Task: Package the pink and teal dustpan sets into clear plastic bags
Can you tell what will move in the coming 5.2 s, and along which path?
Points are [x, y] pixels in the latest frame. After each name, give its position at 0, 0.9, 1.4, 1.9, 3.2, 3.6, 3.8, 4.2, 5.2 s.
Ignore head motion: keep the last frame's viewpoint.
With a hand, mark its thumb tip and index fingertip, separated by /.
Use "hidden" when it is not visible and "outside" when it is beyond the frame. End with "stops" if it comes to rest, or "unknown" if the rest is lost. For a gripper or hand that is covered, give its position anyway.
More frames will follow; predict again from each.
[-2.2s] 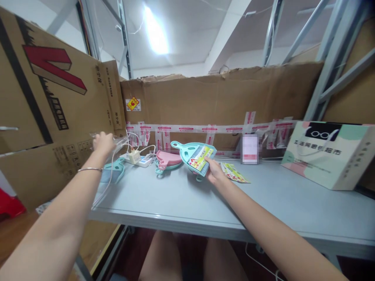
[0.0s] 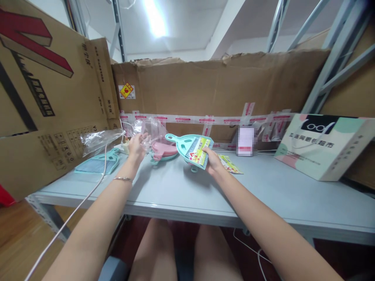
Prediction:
teal dustpan and brush set with label: [192, 149] [189, 152] [190, 151] [190, 150] [186, 149] [186, 152] [185, 153] [184, 151] [182, 151]
clear plastic bag: [149, 131] [155, 136] [164, 135] [166, 142] [174, 142] [178, 145] [179, 145] [179, 145] [182, 147]
left hand: [143, 135]/[142, 136] [142, 137]/[152, 131] [167, 138]/[169, 137] [176, 146]/[179, 145] [182, 156]/[181, 153] [178, 159]/[179, 155] [177, 158]/[177, 156] [176, 154]/[175, 152] [174, 153]/[174, 151]

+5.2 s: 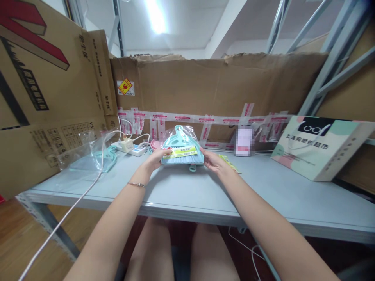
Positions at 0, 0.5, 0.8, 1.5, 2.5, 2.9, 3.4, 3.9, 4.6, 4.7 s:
teal dustpan and brush set with label: [182, 149] [181, 149] [179, 147] [183, 149] [185, 162] [189, 181] [197, 181] [195, 161] [182, 144] [180, 148]
clear plastic bag: [182, 145] [182, 145] [181, 144] [183, 148] [185, 165] [188, 187] [195, 185] [197, 160] [183, 138] [180, 145]
right hand: [197, 148]/[198, 152] [201, 146]/[203, 153] [197, 145]/[199, 152] [194, 152]/[196, 151] [201, 179]/[209, 171] [208, 196]/[216, 194] [222, 194]/[224, 182] [229, 154]/[232, 158] [213, 116]/[213, 117] [215, 132]/[212, 133]

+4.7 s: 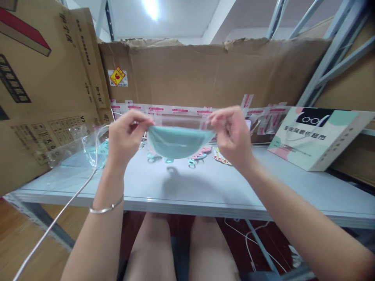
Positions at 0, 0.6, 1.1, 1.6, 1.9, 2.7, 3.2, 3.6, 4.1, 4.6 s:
teal dustpan and brush set with label: [178, 141] [175, 191] [175, 187] [176, 187] [191, 191] [255, 170] [276, 163] stops
clear plastic bag: [178, 137] [175, 191] [175, 187] [176, 187] [191, 191] [255, 170] [276, 163] stops
pink dustpan: [151, 149] [151, 149] [151, 149] [151, 149] [151, 149] [151, 149] [151, 149] [159, 141] [157, 124] [165, 153]
pink brush with white bristles: [202, 151] [202, 151] [202, 151] [202, 151] [202, 151] [202, 151] [202, 151] [193, 146] [197, 142] [195, 115]
left hand: [151, 124]/[152, 125] [145, 207]/[145, 213] [154, 193]/[148, 194] [152, 191]/[147, 200] [162, 191]/[158, 201] [165, 175]/[165, 178] [160, 142]/[153, 143] [159, 147]/[153, 147] [154, 132]/[149, 129] [155, 127]/[163, 130]
right hand: [215, 123]/[212, 125] [205, 207]/[198, 208] [202, 193]/[205, 185] [207, 195]/[208, 186] [215, 199]/[207, 196] unknown

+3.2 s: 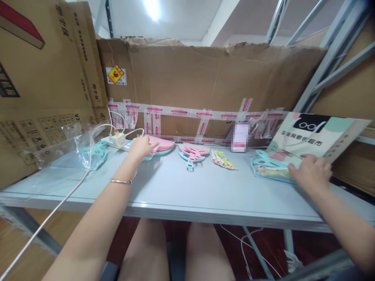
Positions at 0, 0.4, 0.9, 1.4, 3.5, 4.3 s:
pink dustpan: [161, 144] [158, 142] [158, 125] [167, 157] [178, 179] [179, 181]
pink brush with white bristles: [195, 150] [193, 149] [199, 144] [204, 116] [178, 172] [179, 173]
left hand: [158, 143]/[151, 144] [157, 148]/[151, 149] [152, 133]/[148, 130] [153, 128]/[162, 131] [179, 157]/[174, 161] [181, 160]/[173, 165]
right hand: [290, 162]/[305, 155] [207, 154]/[204, 150] [207, 147]/[207, 148] [208, 128]/[205, 116] [174, 152]/[175, 160] [175, 155]/[178, 160]

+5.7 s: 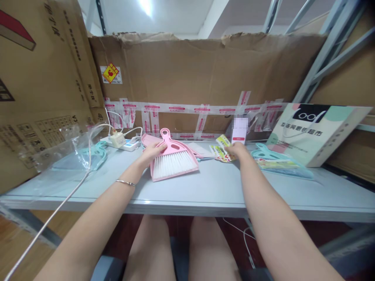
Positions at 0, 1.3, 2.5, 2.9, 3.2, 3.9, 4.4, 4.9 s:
pink dustpan: [173, 159] [175, 146] [182, 143] [207, 128] [206, 133] [188, 148] [185, 150] [179, 155]
pink brush with white bristles: [172, 155] [173, 144] [178, 140] [204, 125] [203, 130] [184, 146] [182, 148] [176, 152]
green and yellow label card: [224, 144] [182, 145] [189, 143] [213, 130] [212, 134] [194, 147] [188, 149] [180, 153]
clear plastic bag: [60, 156] [60, 156] [50, 159] [162, 136] [174, 148] [156, 136] [166, 134] [161, 142]
left hand: [170, 145]/[168, 147] [165, 141]/[163, 139] [82, 143]/[78, 140] [170, 150]/[174, 150] [182, 154]/[181, 155] [152, 142]/[154, 143] [170, 146]/[172, 148] [173, 144]/[173, 146]
right hand: [223, 145]/[227, 145] [179, 143]/[183, 143] [186, 142]/[186, 138] [209, 131]/[210, 127] [208, 133]/[209, 129] [193, 147]/[192, 142] [186, 150]/[186, 143] [179, 156]/[178, 148]

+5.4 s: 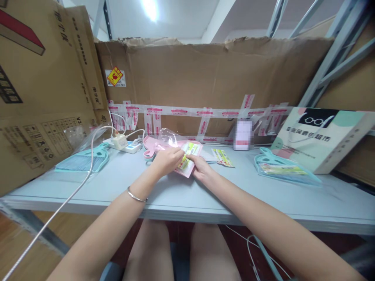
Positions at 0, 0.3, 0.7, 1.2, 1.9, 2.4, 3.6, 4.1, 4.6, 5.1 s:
pink dustpan: [185, 157] [188, 148] [189, 147] [190, 147] [187, 147] [178, 138] [180, 145] [185, 157] [186, 169] [185, 170]
pink brush with white bristles: [183, 155] [185, 145] [186, 144] [187, 144] [184, 144] [176, 136] [179, 142] [185, 154] [185, 164] [184, 166]
green and yellow label card: [187, 155] [194, 149] [195, 149] [196, 149] [192, 148] [181, 138] [180, 143] [185, 155] [186, 170] [185, 175]
clear plastic bag: [172, 143] [179, 136] [182, 136] [185, 140] [184, 142] [177, 137] [180, 147] [185, 163] [186, 172] [185, 177]
left hand: [181, 156]/[182, 158] [164, 137]/[161, 134] [176, 144]/[179, 149] [187, 154]/[189, 155] [183, 156]/[184, 154] [171, 146]/[171, 144] [171, 148]/[169, 146] [171, 156]/[161, 149] [163, 175]/[161, 166] [155, 186]/[167, 181]
right hand: [185, 156]/[184, 149] [191, 149]/[193, 145] [192, 148]/[195, 144] [193, 149]/[196, 145] [195, 149]/[197, 145] [213, 134]/[209, 140] [196, 149]/[198, 151] [202, 161]/[206, 167] [215, 173]/[212, 177] [219, 188]/[207, 191]

